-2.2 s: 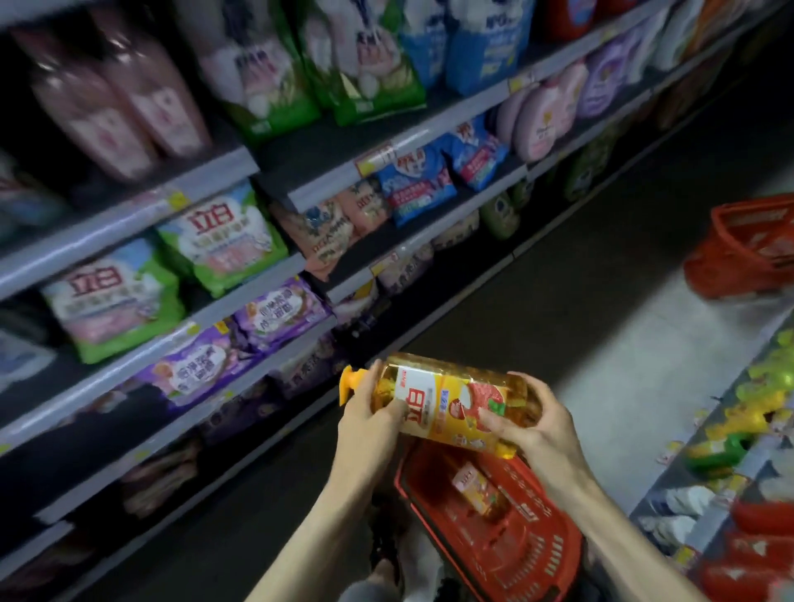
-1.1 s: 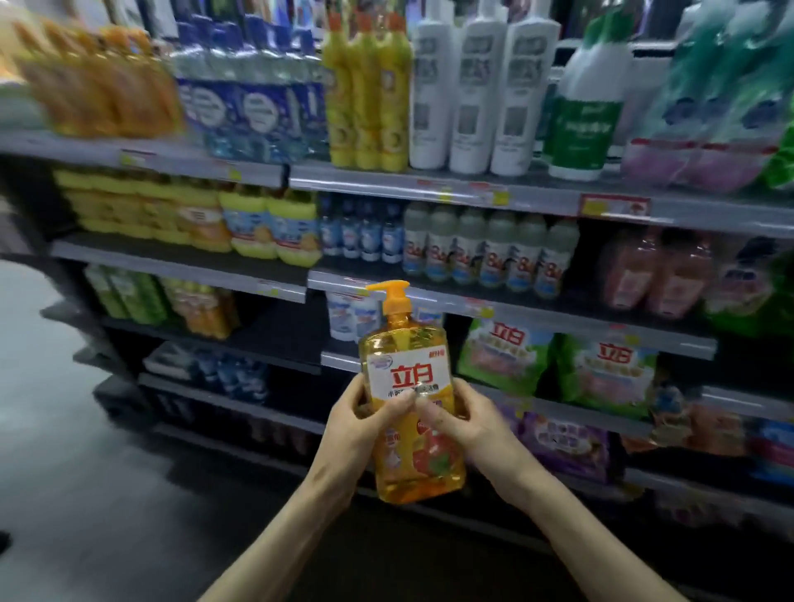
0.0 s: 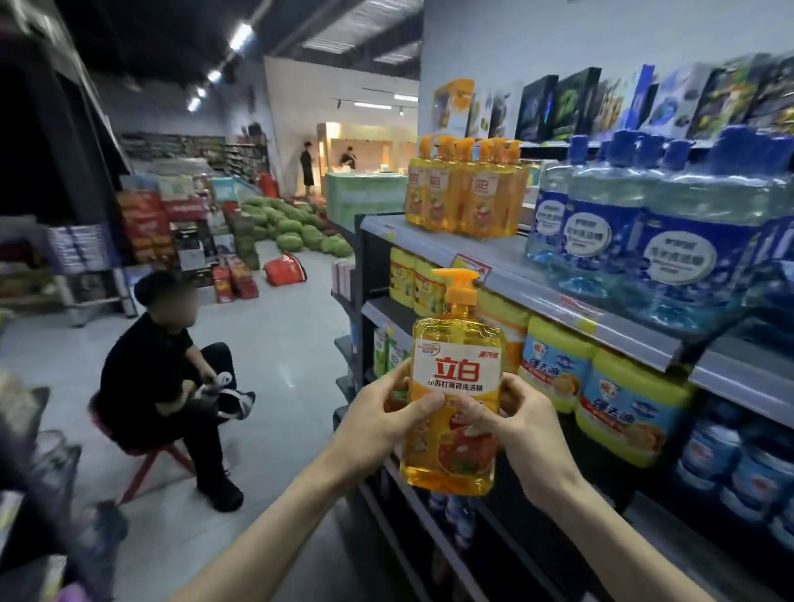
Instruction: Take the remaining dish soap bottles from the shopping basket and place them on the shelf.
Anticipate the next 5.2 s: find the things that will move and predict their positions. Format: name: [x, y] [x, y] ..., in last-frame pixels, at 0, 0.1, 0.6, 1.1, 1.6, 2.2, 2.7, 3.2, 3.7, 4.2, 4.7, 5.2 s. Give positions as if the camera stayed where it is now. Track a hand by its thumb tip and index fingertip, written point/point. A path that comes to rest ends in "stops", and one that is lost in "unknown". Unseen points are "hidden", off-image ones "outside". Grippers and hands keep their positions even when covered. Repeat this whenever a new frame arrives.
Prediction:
orange dish soap pump bottle: [454, 395] [445, 361] [416, 254] [442, 217] [485, 210] [495, 219] [500, 217] [508, 214] [512, 214] [503, 212] stops
left hand: [445, 392]/[434, 359] [436, 353]/[430, 328] [381, 239]/[382, 215] [389, 199]/[394, 179] [443, 192]/[441, 163] [442, 213]/[448, 210] [437, 223]/[442, 226] [436, 221]/[440, 224] [437, 225]/[440, 226] [433, 223]/[446, 220] [480, 256]/[497, 248] [584, 546]/[607, 539]
right hand: [452, 396]/[471, 370] [448, 360]/[461, 339] [391, 243]/[415, 232] [395, 209]/[423, 186] [446, 200]/[464, 186] [452, 204]/[458, 195] [454, 205]/[464, 202] [456, 217]/[464, 223] [451, 218]/[470, 227] [448, 220]/[480, 224] [489, 264]/[535, 256] [605, 550]/[678, 578]

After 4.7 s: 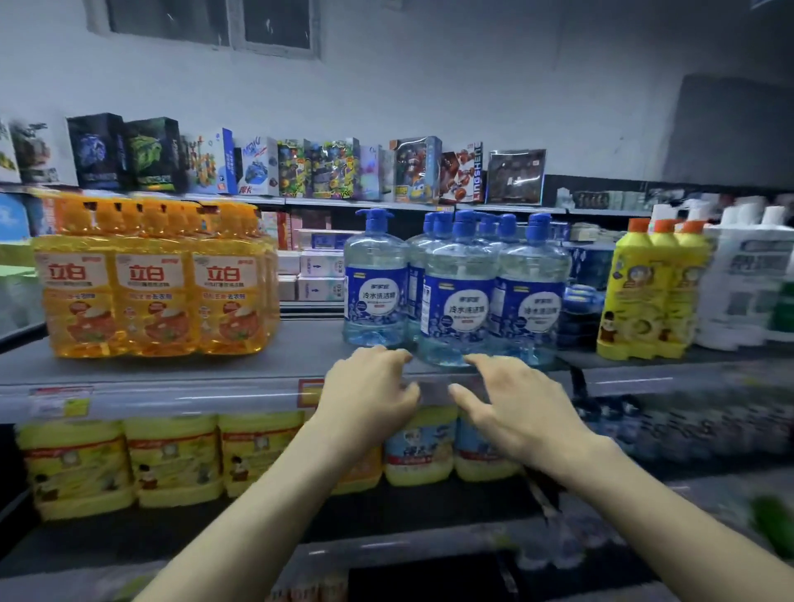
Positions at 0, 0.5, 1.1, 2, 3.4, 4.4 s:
left hand: [419, 377]/[409, 355] [718, 588]/[689, 562] outside outside outside outside
right hand: [451, 383]/[467, 350] [755, 576]/[746, 541] outside outside outside outside

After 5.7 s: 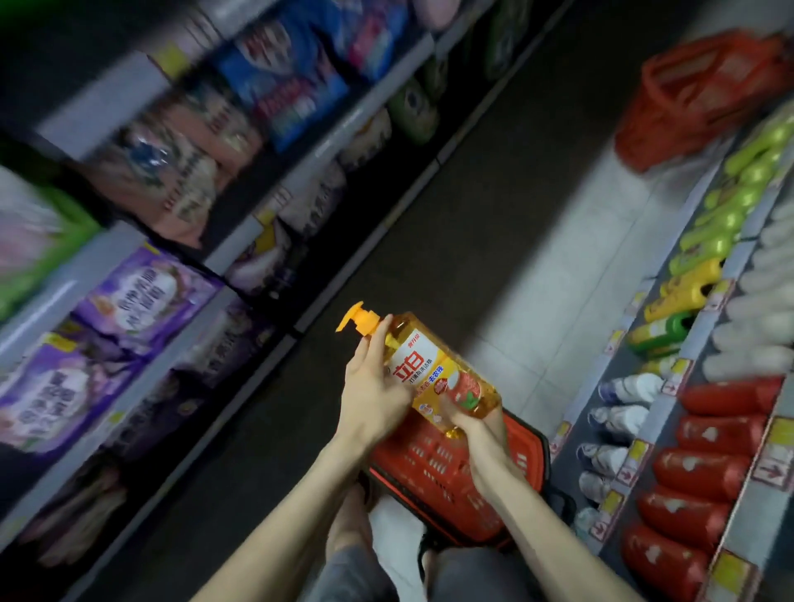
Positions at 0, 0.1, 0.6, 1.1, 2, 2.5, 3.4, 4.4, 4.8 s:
orange dish soap pump bottle: [432, 375] [411, 360] [119, 359] outside hidden hidden hidden hidden hidden
left hand: [405, 385]/[394, 317] [388, 368]/[377, 295] outside unknown
right hand: [428, 398]/[451, 387] [415, 395]/[445, 373] [179, 428]/[243, 345] outside unknown

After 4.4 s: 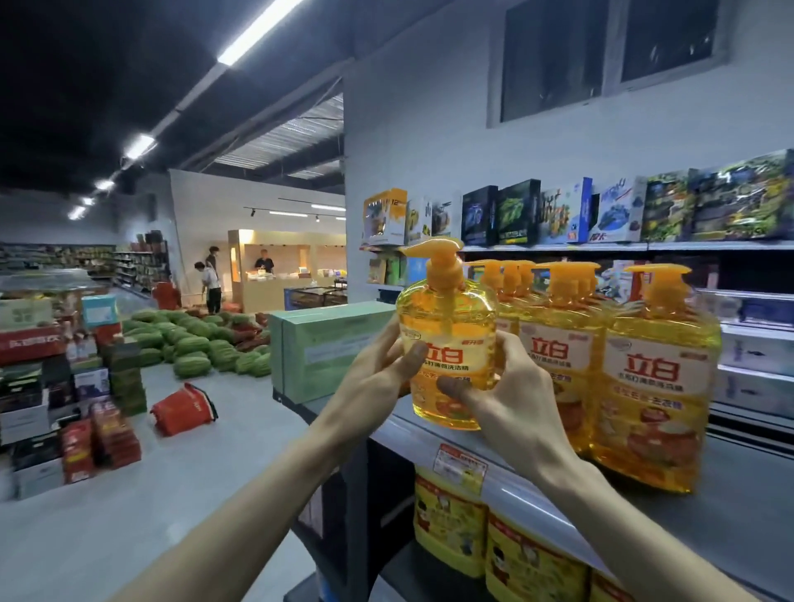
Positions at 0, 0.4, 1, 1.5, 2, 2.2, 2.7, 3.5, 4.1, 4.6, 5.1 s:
orange dish soap pump bottle: [448, 348] [467, 363] [475, 366] [473, 365] [476, 362] [465, 359] stops
left hand: [420, 346]/[431, 314] [432, 330]/[448, 315] [448, 369]/[457, 339] [443, 381]/[467, 362] [445, 381]/[465, 370] [431, 381]/[454, 376] [484, 429]/[488, 397] [544, 404]/[539, 416] [595, 454]/[566, 440] outside outside
right hand: [439, 381]/[473, 336] [447, 377]/[479, 352] [452, 387]/[475, 363] [456, 397]/[469, 364] [458, 402]/[480, 368] [444, 392]/[471, 370] [588, 440]/[627, 444] [618, 432]/[653, 443] [673, 469]/[736, 494] outside unknown

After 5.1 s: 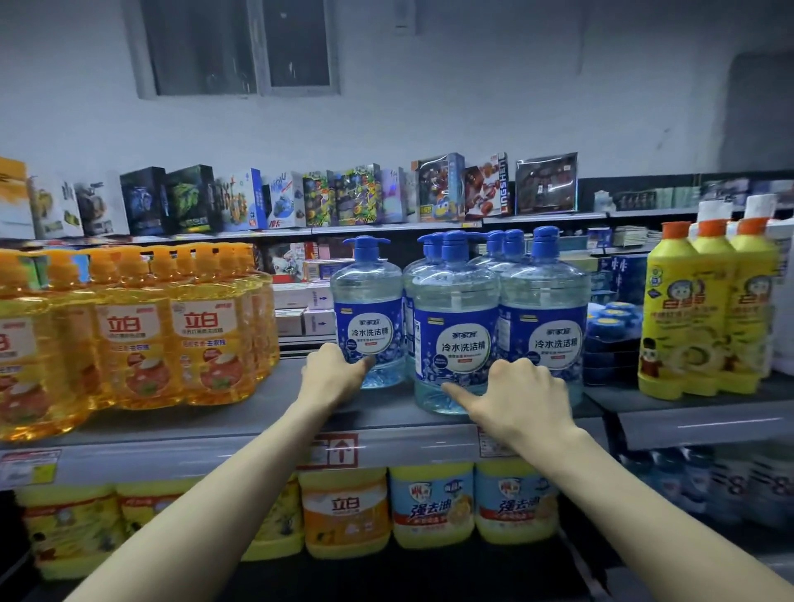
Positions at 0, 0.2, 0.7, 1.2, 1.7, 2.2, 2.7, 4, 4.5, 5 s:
left hand: [378, 354]/[357, 361] [379, 353]/[355, 361] [383, 389]/[364, 383] [459, 383]/[442, 363] [474, 385]/[439, 363] [452, 395]/[418, 371] [357, 552]/[338, 485] [168, 549]/[138, 558] [100, 578]/[86, 599] [62, 569]/[21, 556]
right hand: [441, 380]/[500, 398] [438, 380]/[495, 396] [457, 381]/[498, 392] [541, 378]/[591, 360] [524, 377]/[578, 386] [535, 392]/[573, 404] [419, 550]/[441, 486] [229, 537]/[299, 524] [189, 571]/[222, 556] [154, 563]/[208, 531]

